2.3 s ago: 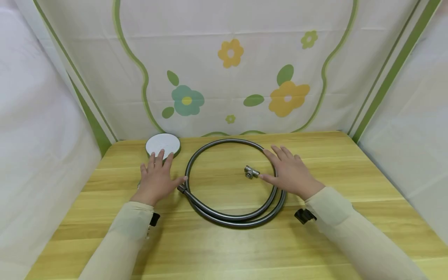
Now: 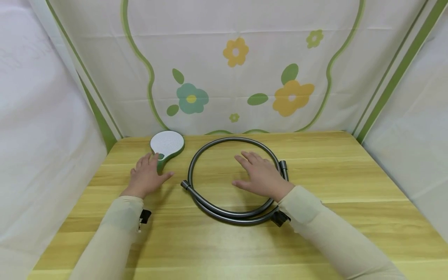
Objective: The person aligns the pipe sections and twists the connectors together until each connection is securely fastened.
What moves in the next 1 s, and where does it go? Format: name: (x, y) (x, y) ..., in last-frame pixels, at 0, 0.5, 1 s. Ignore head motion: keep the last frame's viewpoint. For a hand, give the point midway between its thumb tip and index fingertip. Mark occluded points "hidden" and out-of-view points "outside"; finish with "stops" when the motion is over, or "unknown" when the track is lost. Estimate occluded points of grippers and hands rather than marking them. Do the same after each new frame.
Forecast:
right hand: (234, 170) (228, 173) (220, 176)

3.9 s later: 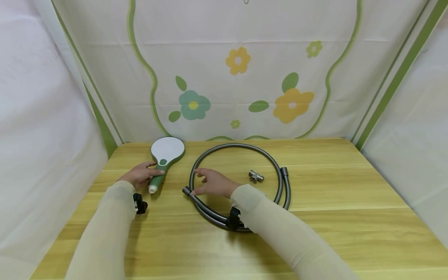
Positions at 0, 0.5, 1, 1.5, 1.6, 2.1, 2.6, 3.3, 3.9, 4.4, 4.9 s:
green and white shower head: (165, 156) (165, 156) (165, 156) (166, 156) (165, 156) (165, 156) (165, 157) (161, 153) (160, 148) (161, 143) (161, 137)
left hand: (157, 167) (157, 168) (160, 169) (159, 168) (160, 168) (160, 169) (159, 169) (158, 167) (159, 163) (161, 159) (162, 154)
right hand: (191, 183) (189, 185) (188, 189) (187, 192) (187, 193) (187, 196) (186, 196) (185, 198) (186, 197) (187, 195) (189, 194)

